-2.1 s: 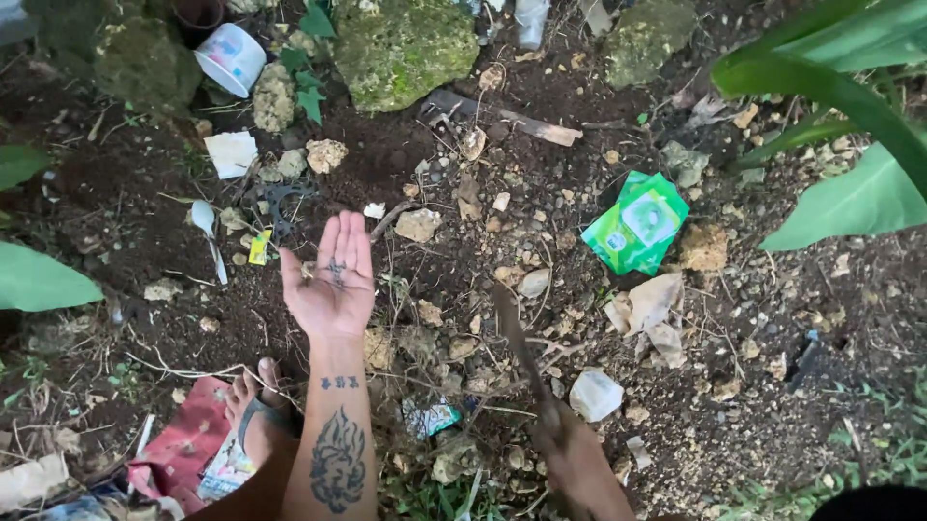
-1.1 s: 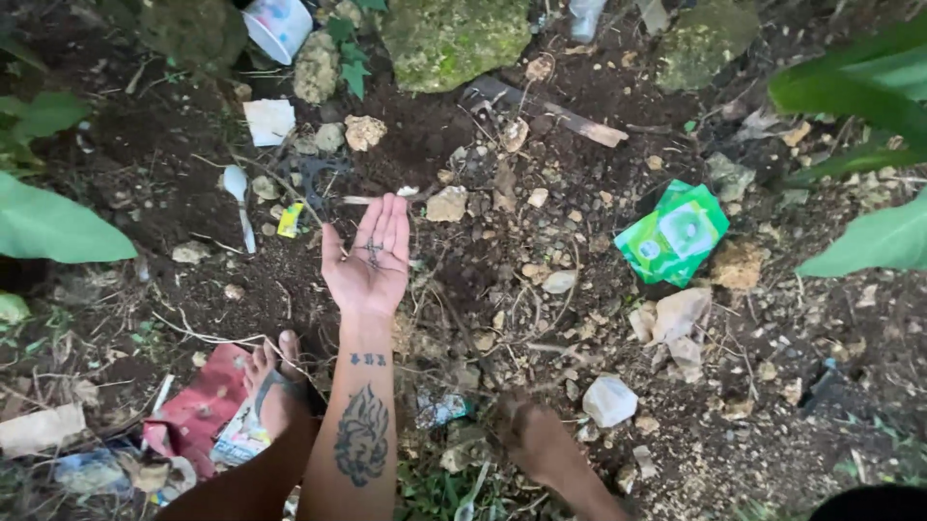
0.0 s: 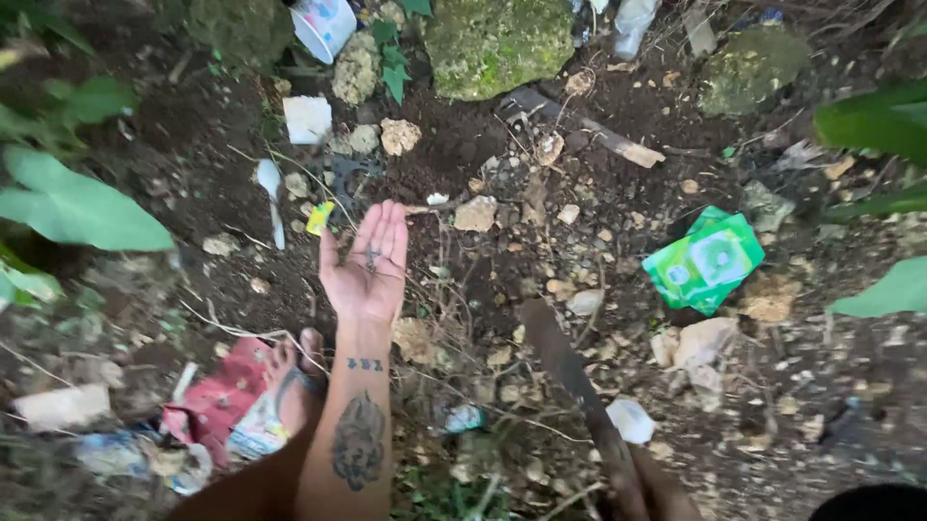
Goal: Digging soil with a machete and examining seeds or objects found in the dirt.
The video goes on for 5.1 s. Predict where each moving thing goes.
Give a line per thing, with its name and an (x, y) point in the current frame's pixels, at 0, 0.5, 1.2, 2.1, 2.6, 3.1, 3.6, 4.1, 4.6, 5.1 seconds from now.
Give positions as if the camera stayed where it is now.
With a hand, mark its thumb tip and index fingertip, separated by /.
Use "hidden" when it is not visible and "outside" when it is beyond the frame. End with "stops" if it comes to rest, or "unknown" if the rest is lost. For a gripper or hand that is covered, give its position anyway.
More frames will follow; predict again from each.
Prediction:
machete with wooden handle: (582, 394) (499, 363) (513, 355) (529, 346) (540, 321) (516, 347) (539, 319) (589, 293) (535, 286) (538, 300)
small bunch of dark seeds: (371, 256) (391, 252) (390, 259) (388, 257) (378, 263) (385, 263) (382, 256) (369, 261) (356, 257) (366, 267)
left hand: (320, 229)/(377, 206) (347, 221)/(403, 202) (343, 229)/(403, 211) (341, 226)/(404, 208) (331, 230)/(393, 214) (341, 234)/(404, 220) (335, 219)/(399, 203) (322, 233)/(381, 214) (307, 221)/(375, 207) (322, 232)/(386, 219)
right hand: (629, 465)/(628, 439) (537, 433)/(541, 431) (547, 417)/(525, 371) (561, 396)/(562, 358) (580, 390)/(582, 388) (569, 395)/(554, 358) (560, 358)/(560, 330) (632, 328)/(621, 294) (561, 294)/(561, 275) (572, 344)/(563, 343)

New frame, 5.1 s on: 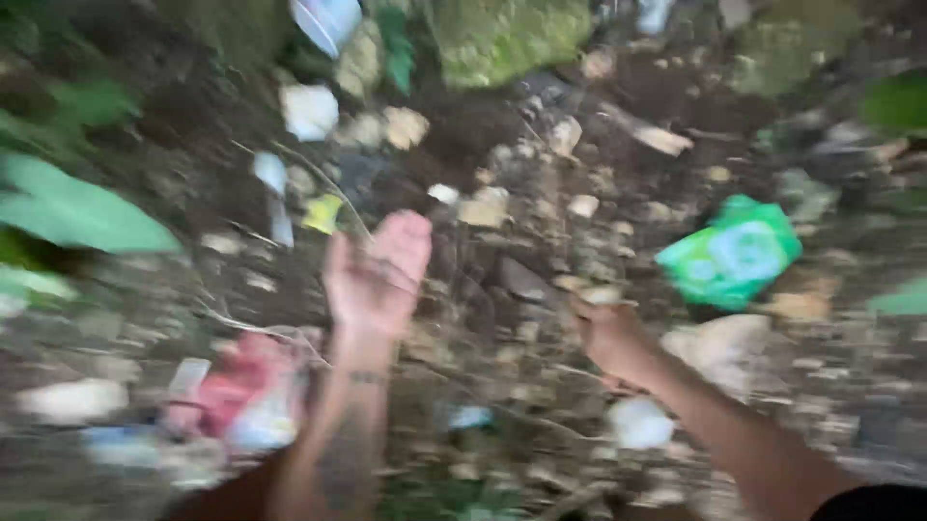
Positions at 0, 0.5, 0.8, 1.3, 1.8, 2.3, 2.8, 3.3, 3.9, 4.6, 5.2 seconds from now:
machete with wooden handle: (553, 295) (559, 303) (576, 324) (575, 297) (598, 326) (575, 312) (573, 315) (574, 326) (547, 325) (530, 355) (523, 386)
small bunch of dark seeds: (380, 266) (406, 262) (404, 249) (399, 253) (393, 263) (405, 265) (412, 263) (411, 259) (429, 270) (450, 271) (476, 277)
left hand: (334, 231)/(399, 217) (361, 229)/(425, 215) (357, 216)/(422, 194) (351, 220)/(418, 205) (347, 234)/(410, 215) (356, 234)/(420, 214) (364, 229)/(432, 215) (347, 226)/(436, 209) (367, 239)/(455, 225) (380, 240)/(479, 226) (399, 241)/(508, 235)
right hand: (590, 340)/(580, 339) (590, 325)/(585, 304) (622, 370)/(643, 365) (610, 361)/(603, 349) (634, 377)/(611, 343) (598, 350)/(598, 320) (594, 360)/(596, 321) (598, 378)/(597, 332) (599, 389)/(596, 381) (557, 408)/(560, 365) (530, 277)/(532, 266)

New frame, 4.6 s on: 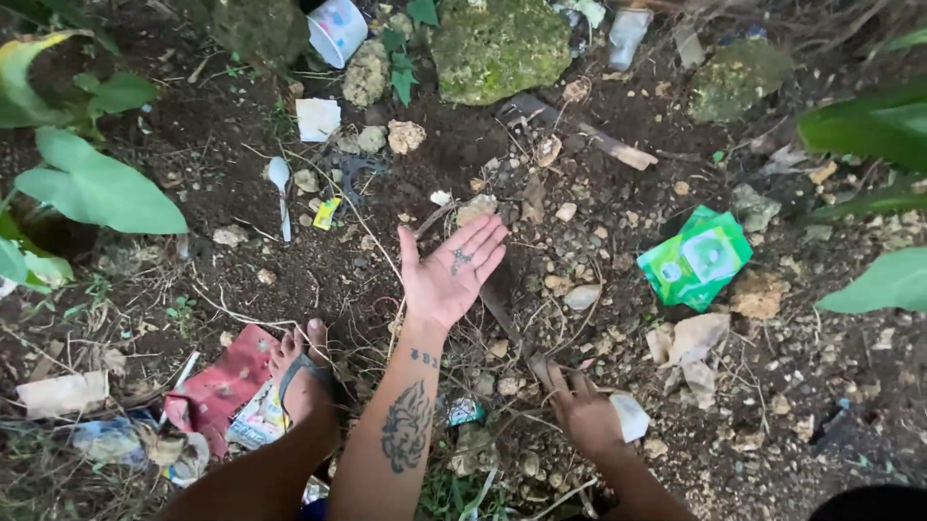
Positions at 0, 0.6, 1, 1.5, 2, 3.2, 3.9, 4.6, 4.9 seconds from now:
machete with wooden handle: (526, 352) (528, 366) (520, 341) (529, 374) stops
small bunch of dark seeds: (459, 259) (484, 265) (453, 250) (461, 259) (485, 268) (488, 265) (491, 263) (478, 263) (447, 255)
left hand: (394, 228)/(487, 218) (413, 228)/(514, 227) (378, 224)/(477, 210) (393, 230)/(489, 222) (416, 232)/(516, 231) (410, 237)/(517, 224) (414, 236)/(520, 226) (402, 239)/(504, 221) (367, 240)/(467, 211)
right hand: (552, 402)/(555, 360) (536, 264)/(537, 255) (531, 392)/(539, 376) (567, 401)/(566, 395) (502, 273)/(500, 262) (499, 279)/(498, 264) (508, 268)/(511, 267) (529, 271)/(523, 273) (535, 266)/(529, 267)

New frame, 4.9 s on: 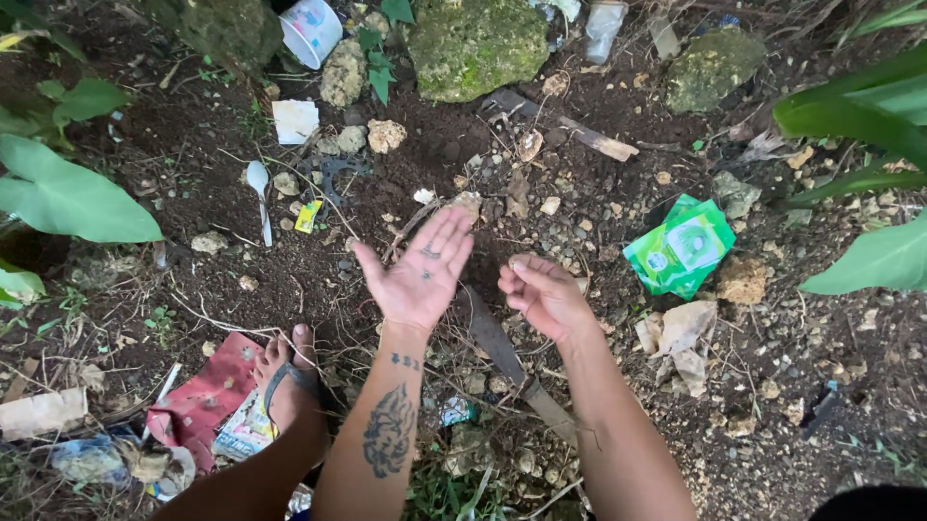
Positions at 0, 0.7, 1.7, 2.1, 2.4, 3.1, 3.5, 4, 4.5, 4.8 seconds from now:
machete with wooden handle: (516, 372) (516, 372) (508, 365) (523, 347) (519, 351) (508, 321) (491, 318) (526, 300) (517, 307) (514, 291)
small bunch of dark seeds: (429, 256) (406, 254) (406, 252) (403, 253) (401, 253) (391, 252) stops
left hand: (346, 244)/(447, 211) (325, 244)/(422, 206) (324, 247)/(420, 206) (321, 247)/(416, 204) (317, 249)/(413, 204) (308, 250)/(402, 203) (312, 250)/(405, 205) (308, 249)/(401, 204) (306, 252)/(399, 204) (316, 247)/(401, 207)
right hand: (518, 263)/(512, 264) (496, 255)/(493, 251) (524, 402)/(529, 368) (553, 393)/(546, 391) (546, 378)/(534, 360) (522, 356)/(519, 357) (497, 346)/(498, 349) (537, 334)/(544, 322) (531, 336)/(536, 346) (526, 323)/(529, 318)

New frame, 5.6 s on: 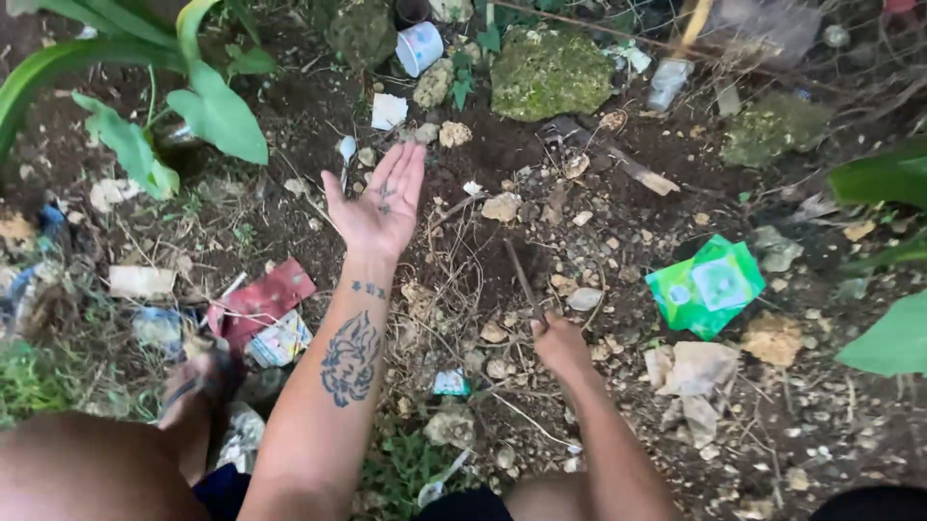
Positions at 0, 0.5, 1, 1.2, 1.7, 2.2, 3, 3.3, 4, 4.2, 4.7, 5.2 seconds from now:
machete with wooden handle: (529, 294) (532, 297) (590, 287) (571, 228) (382, 206) (350, 209) (336, 220) (358, 208) (367, 179) (378, 195) (436, 155) (342, 212)
small bunch of dark seeds: (384, 192) (328, 159) (313, 147) (343, 152) (317, 93) outside (379, 123) (403, 139) (229, 63) (214, 114) (192, 157) (199, 169)
left hand: (320, 169)/(402, 143) (274, 128)/(351, 124) (268, 115)/(334, 107) (305, 122)/(359, 111) (290, 57)/(336, 48) outside (381, 89)/(410, 91) (411, 99)/(441, 110) (181, 16)/(248, 11) (163, 68)/(229, 70) (144, 123)/(210, 115) (151, 135)/(219, 129)
right hand: (536, 321)/(546, 317) (537, 328)/(550, 340) (587, 356)/(600, 338) (560, 296)/(571, 271) (368, 272)/(394, 233) (343, 241)/(369, 222) (320, 275)/(350, 251) (337, 257)/(371, 241) (382, 227)/(391, 191) (393, 242)/(404, 207) (480, 206)/(485, 170) (358, 249)/(354, 215)

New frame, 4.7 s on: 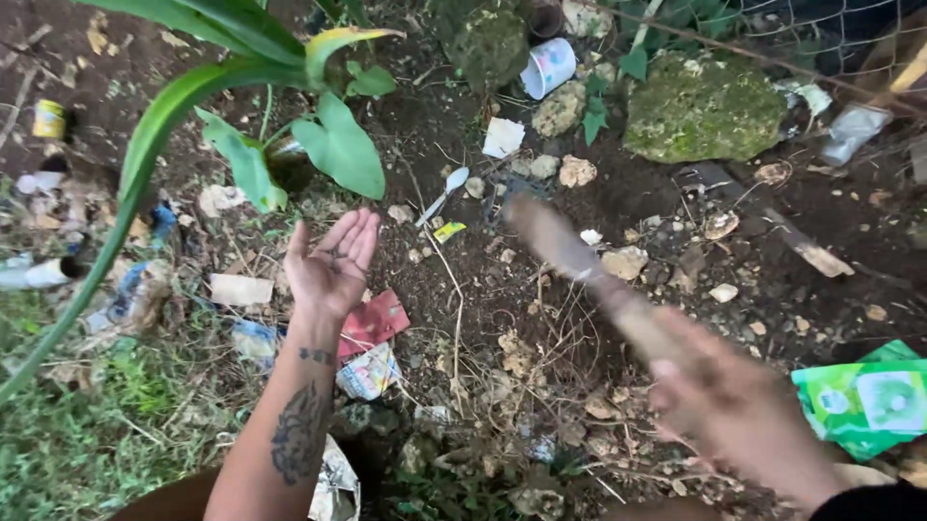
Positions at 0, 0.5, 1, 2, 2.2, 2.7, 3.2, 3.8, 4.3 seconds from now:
machete with wooden handle: (605, 287) (478, 322) (510, 319) (495, 322) (574, 354) (542, 350) (467, 335) (516, 347) (529, 327)
small bunch of dark seeds: (336, 255) (341, 266) (355, 284) (347, 261) (344, 265) (349, 257) (347, 260) (344, 258) (348, 272)
left hand: (297, 223)/(357, 211) (302, 232)/(364, 224) (308, 251)/(377, 245) (297, 224)/(371, 218) (297, 229)/(368, 224) (296, 217)/(370, 216) (298, 223)/(371, 221) (296, 222)/(369, 218) (294, 237)/(362, 231)
right hand: (665, 372)/(667, 313) (494, 371)/(490, 325) (519, 355)/(527, 320) (515, 382)/(511, 333) (605, 413)/(606, 349) (563, 415)/(572, 362) (487, 388)/(491, 350) (526, 406)/(535, 373) (538, 374)/(538, 336)

